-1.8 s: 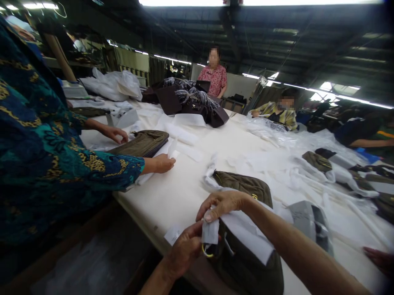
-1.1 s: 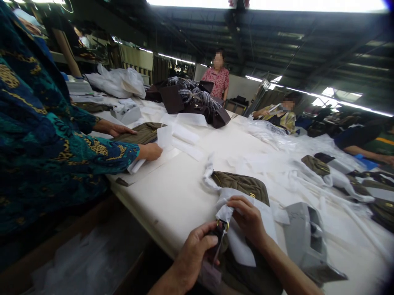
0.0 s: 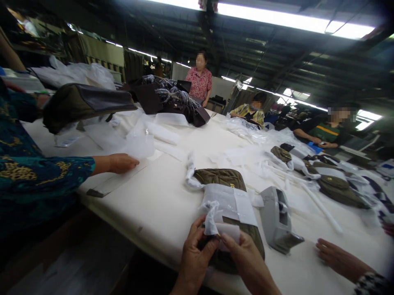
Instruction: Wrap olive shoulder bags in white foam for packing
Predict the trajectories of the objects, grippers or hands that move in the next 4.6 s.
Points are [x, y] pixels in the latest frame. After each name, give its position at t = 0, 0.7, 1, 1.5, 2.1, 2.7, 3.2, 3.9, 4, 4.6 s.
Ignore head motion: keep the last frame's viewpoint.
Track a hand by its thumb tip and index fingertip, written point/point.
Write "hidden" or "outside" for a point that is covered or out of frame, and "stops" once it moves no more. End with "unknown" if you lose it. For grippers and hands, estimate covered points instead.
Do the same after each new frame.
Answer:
small white foam piece: [227, 235] [220, 226] [217, 224] [201, 224] [211, 239] [208, 221] [205, 228] [203, 233] stops
left hand: [217, 236]/[216, 225] [219, 237]/[204, 229] [218, 237]/[200, 221] [208, 238]/[201, 221] [207, 241]/[206, 227] [197, 221]/[198, 210] [200, 220]/[198, 209] [211, 235]/[211, 221] [210, 235]/[211, 221] [211, 248]/[211, 226]
right hand: [225, 230]/[218, 222] [217, 221]/[214, 224] [217, 222]/[213, 221] [214, 220]/[208, 222] [224, 206]/[214, 203] [213, 207]/[206, 209] [224, 230]/[211, 219] [227, 245]/[222, 246] [223, 242]/[219, 246] [218, 235]/[214, 229]

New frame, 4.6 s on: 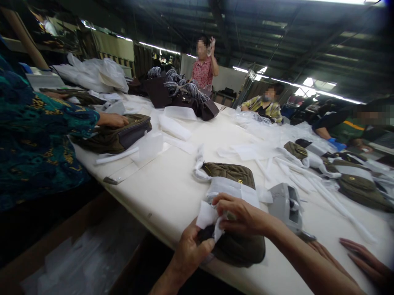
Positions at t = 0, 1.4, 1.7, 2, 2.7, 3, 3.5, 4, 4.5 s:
small white foam piece: [211, 220] [207, 215] [202, 217] [205, 218] [214, 227] [213, 222] [215, 222] [203, 216] [209, 219]
right hand: [223, 226]/[220, 220] [213, 223]/[223, 215] [216, 217]/[223, 214] [220, 224]/[215, 230] [215, 217]/[214, 220] [219, 209]/[216, 221] [213, 215]/[211, 219] [212, 214]/[209, 211] [228, 215]/[222, 209]

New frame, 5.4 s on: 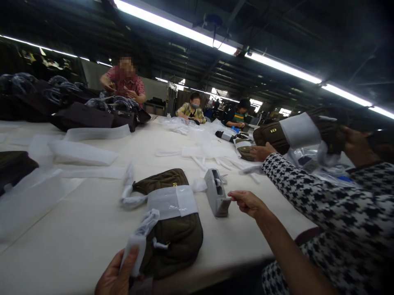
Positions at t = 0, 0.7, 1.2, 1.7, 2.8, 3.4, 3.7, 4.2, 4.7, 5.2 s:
olive shoulder bag: [170, 213] [169, 216] [165, 219] [164, 220] [171, 211] [172, 211] [172, 208] [172, 211] [174, 208] [171, 212]
small white foam piece: [135, 252] [136, 253] [133, 258] [135, 257] [138, 252] [145, 240] [147, 240] [144, 239] stops
left hand: [139, 248]/[136, 242] [138, 247]/[139, 246] [139, 249]/[142, 251] [139, 252]/[143, 249] [137, 247]/[142, 247] [148, 249]/[148, 246] [153, 249]/[149, 243] [150, 249]/[147, 243] [149, 246]/[144, 243] [151, 245]/[149, 246]
right hand: [229, 194]/[230, 197] [196, 225]/[200, 232] [136, 252]/[148, 255] [140, 247]/[152, 249] [145, 242]/[147, 246] [146, 228]/[145, 234] [159, 225]/[156, 226] [223, 187]/[224, 192] [229, 208]/[231, 212] [173, 248]/[176, 250]

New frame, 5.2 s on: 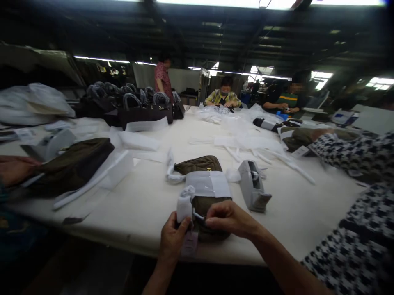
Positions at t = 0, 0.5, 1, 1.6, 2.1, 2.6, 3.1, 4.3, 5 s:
olive shoulder bag: [206, 193] [206, 192] [206, 193] [207, 191] [207, 192] [207, 191] [207, 192] [186, 209] [190, 207]
small white foam piece: [184, 209] [186, 209] [183, 208] [179, 208] [178, 207] [179, 208] [173, 216] [166, 168] [166, 168]
wide white foam band: [208, 184] [208, 184] [208, 184] [208, 184] [208, 184] [208, 184] [208, 184] [190, 211] [189, 209]
left hand: [190, 215]/[188, 216] [191, 218]/[188, 214] [183, 215]/[186, 210] [180, 213]/[183, 208] [178, 212]/[180, 203] [174, 212]/[180, 204] [168, 213]/[175, 211] [177, 213]/[176, 214] [187, 201]/[181, 205]
right hand: [210, 222]/[212, 225] [188, 221]/[194, 223] [188, 216]/[192, 218] [192, 209]/[187, 202] [184, 209]/[181, 205] [172, 215]/[175, 217] [179, 205]/[179, 217] [212, 207]/[211, 197] [199, 210]/[202, 211]

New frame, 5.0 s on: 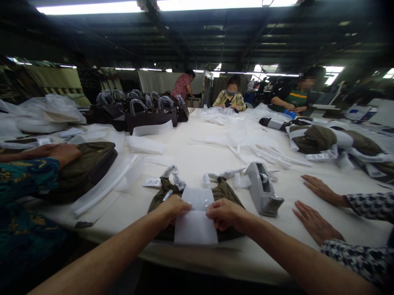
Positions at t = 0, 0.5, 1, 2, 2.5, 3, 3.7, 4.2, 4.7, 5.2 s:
olive shoulder bag: [197, 213] [197, 213] [197, 213] [197, 213] [197, 213] [197, 213] [197, 213] [195, 213] [201, 216] [201, 205]
wide white foam band: [196, 215] [196, 214] [195, 215] [195, 213] [192, 216] [189, 212] [198, 168] stops
narrow white foam strip: hidden hidden hidden hidden [191, 247] [191, 247] [187, 250] [243, 143] [242, 171] [242, 171]
left hand: [194, 207]/[187, 211] [201, 209]/[193, 214] [205, 213]/[202, 214] [208, 203]/[202, 205] unknown
right hand: [207, 215]/[210, 217] [207, 210]/[207, 212] [206, 214]/[208, 229] [199, 240]/[204, 225] [214, 275]/[204, 259] [203, 218]/[197, 219] [200, 280]/[190, 253] [252, 160]/[255, 150] [205, 194]/[203, 194] [197, 175]/[194, 176]

